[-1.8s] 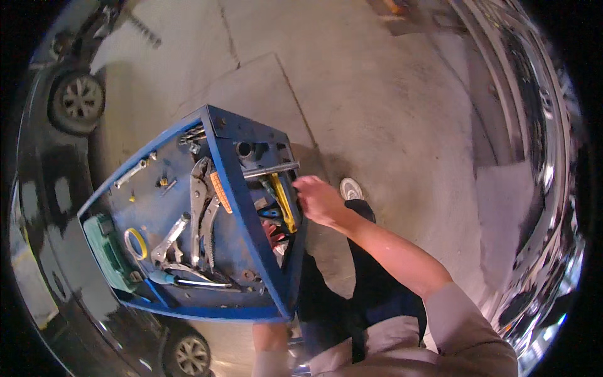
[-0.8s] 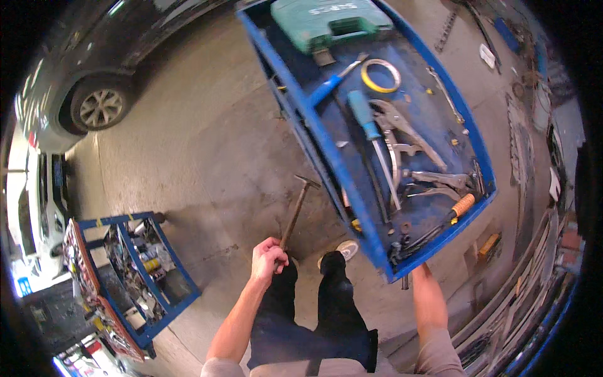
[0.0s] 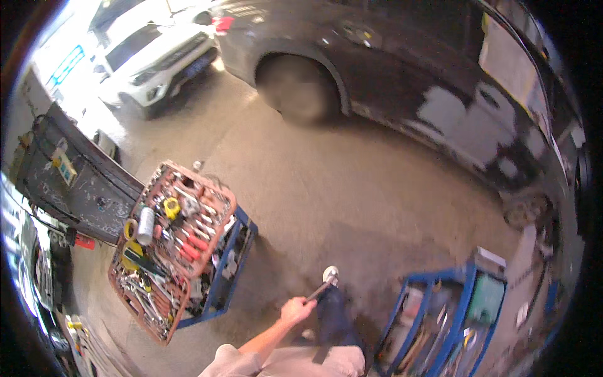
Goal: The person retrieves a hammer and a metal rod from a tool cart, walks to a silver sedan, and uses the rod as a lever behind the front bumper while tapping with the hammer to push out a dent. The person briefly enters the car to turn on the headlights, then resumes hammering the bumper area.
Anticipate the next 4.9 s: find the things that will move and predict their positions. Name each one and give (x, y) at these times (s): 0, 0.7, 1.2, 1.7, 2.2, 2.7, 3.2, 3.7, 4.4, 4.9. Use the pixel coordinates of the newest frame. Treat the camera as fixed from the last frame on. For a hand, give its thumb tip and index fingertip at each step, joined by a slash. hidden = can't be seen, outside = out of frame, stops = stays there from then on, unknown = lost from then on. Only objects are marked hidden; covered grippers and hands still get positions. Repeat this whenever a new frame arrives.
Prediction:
small hammer with wooden handle: (318, 292) (246, 167) (195, 134) (184, 91) (179, 67) (204, 44) (221, 26) (223, 21) (209, 22) (193, 23)
long metal rod with flattened tip: (375, 299) (353, 167) (299, 123) hidden hidden hidden (240, 50) (234, 24) (217, 22) (203, 24)
left hand: (315, 302)/(307, 307) (252, 171)/(255, 182) (200, 135)/(203, 140) (200, 137)/(199, 143) (181, 68)/(179, 70) (202, 44)/(201, 47) (219, 26)/(217, 29) (222, 21)/(222, 22) (208, 23)/(207, 23) (194, 23)/(193, 23)
right hand: (372, 351)/(375, 352) (367, 178)/(374, 179) (303, 128)/(306, 127) (258, 102)/(260, 105) (227, 83)/(228, 84) (230, 54)/(232, 55) (233, 51)/(235, 50) (235, 21)/(237, 21) (222, 18)/(224, 19) (209, 18)/(210, 18)

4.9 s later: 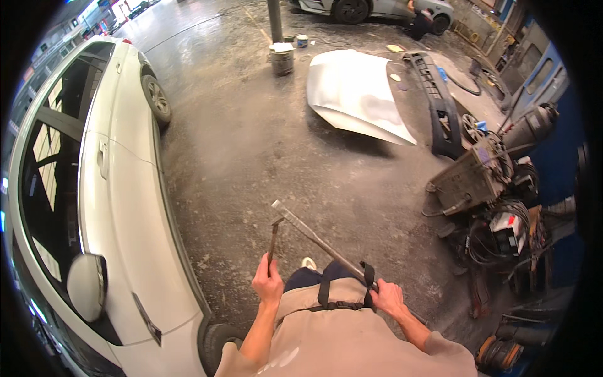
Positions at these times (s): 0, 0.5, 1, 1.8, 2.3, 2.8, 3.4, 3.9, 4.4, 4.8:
small hammer with wooden handle: (272, 245) (228, 123) (218, 68) (209, 25) (207, 15) (210, 9) outside outside outside outside
long metal rod with flattened tip: (330, 250) (288, 134) (248, 69) (227, 29) (219, 16) (221, 9) (226, 1) outside outside outside
left hand: (274, 260)/(269, 254) (233, 130)/(230, 129) (218, 70)/(215, 72) (208, 26)/(206, 28) (206, 15)/(205, 16) (209, 9)/(208, 10) outside outside outside outside
right hand: (371, 291)/(379, 289) (323, 149)/(330, 149) (272, 71)/(278, 72) (241, 25)/(244, 27) (229, 13)/(231, 15) (231, 6)/(232, 7) outside/(232, 1) outside outside outside

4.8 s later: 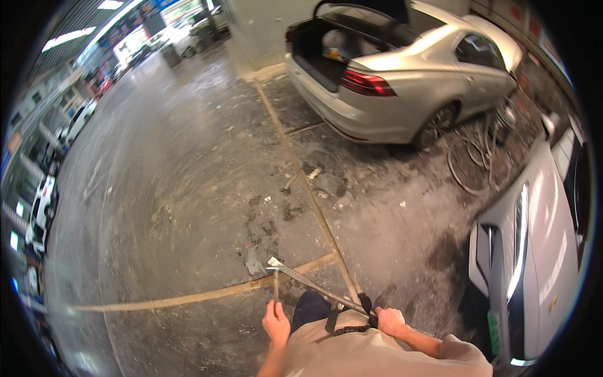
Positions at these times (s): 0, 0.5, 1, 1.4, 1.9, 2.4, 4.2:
small hammer with wooden handle: (276, 288) (237, 184) (211, 129) (209, 104) (211, 74) (236, 55) (342, 25)
long metal rod with flattened tip: (330, 294) (276, 188) (236, 128) (223, 98) (227, 77) (247, 60) (339, 28)
left hand: (278, 304)/(274, 301) (235, 191)/(233, 193) (212, 133)/(210, 136) (208, 105)/(207, 109) (210, 75)/(209, 78) (233, 56)/(233, 58) (338, 23)/(339, 25)
right hand: (375, 320)/(379, 316) (311, 203)/(316, 201) (260, 129)/(264, 130) (242, 94)/(244, 97) (237, 78)/(239, 80) (248, 61)/(250, 63) (331, 27)/(331, 29)

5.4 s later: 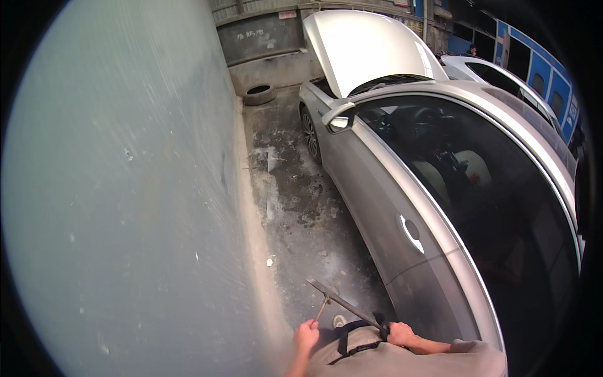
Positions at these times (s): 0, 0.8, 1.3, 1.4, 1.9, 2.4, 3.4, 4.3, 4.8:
small hammer with wooden handle: (320, 311) (264, 177) (254, 145) (251, 142) (250, 129) (272, 132) hidden (291, 144) (291, 144)
long metal rod with flattened tip: (353, 309) (285, 193) (277, 147) (280, 145) (286, 159) (286, 153) (295, 175) (296, 140) (299, 124)
left hand: (315, 321)/(311, 319) (258, 181)/(259, 183) (251, 149)/(252, 151) (250, 145)/(251, 147) (253, 128)/(252, 131) (272, 131)/(269, 134) (298, 134)/(298, 134) (299, 101)/(297, 95) (301, 110)/(301, 113)
right hand: (388, 335)/(389, 333) (297, 209)/(301, 212) (281, 154)/(287, 159) (281, 151)/(286, 156) (279, 161)/(278, 162) (280, 152)/(278, 154) (284, 178)/(286, 183) (285, 153)/(286, 157) (292, 141)/(293, 144)

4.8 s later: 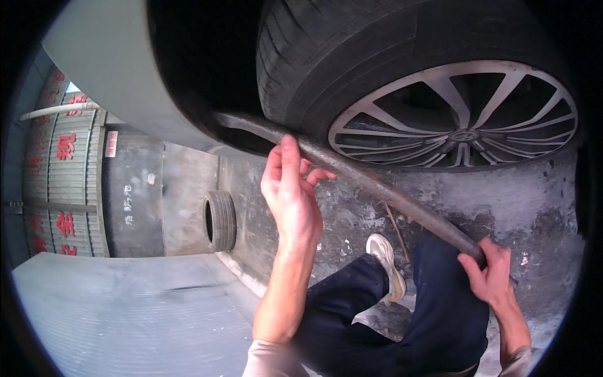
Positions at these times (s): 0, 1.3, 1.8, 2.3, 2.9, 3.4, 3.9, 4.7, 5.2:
long metal rod with flattened tip: (386, 193) (369, 163) (366, 179) (385, 189) (410, 192) (478, 217) (486, 239) (492, 197) (484, 205)
left hand: (286, 141)/(306, 149) (274, 132)/(289, 148) (258, 132)/(278, 152) (295, 143)/(305, 163) (355, 217)/(353, 193) (394, 290)/(392, 267) (396, 290)/(393, 262) (395, 273)/(391, 241) (360, 216)/(322, 174)
right hand: (461, 259)/(478, 258) (449, 205)/(471, 205) (439, 221)/(460, 221) (448, 249)/(468, 254) (463, 253)/(484, 257) (499, 266)/(516, 271) (499, 281)/(510, 279) (518, 219)/(519, 216) (476, 223)/(486, 214)

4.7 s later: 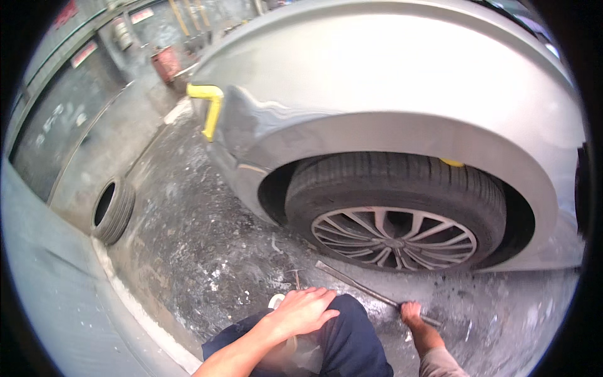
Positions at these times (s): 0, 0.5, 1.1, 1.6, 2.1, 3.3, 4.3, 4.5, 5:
left hand: (337, 314)/(332, 294) (328, 268)/(312, 231) (338, 282)/(333, 253) (347, 319)/(350, 293) (345, 319)/(348, 295) (379, 285)/(378, 271) outside outside/(440, 375) unknown
right hand: (403, 312)/(404, 311) (377, 301)/(384, 299) (343, 324)/(361, 299) (341, 321)/(359, 295) (340, 322)/(359, 293) (342, 310)/(351, 295) unknown

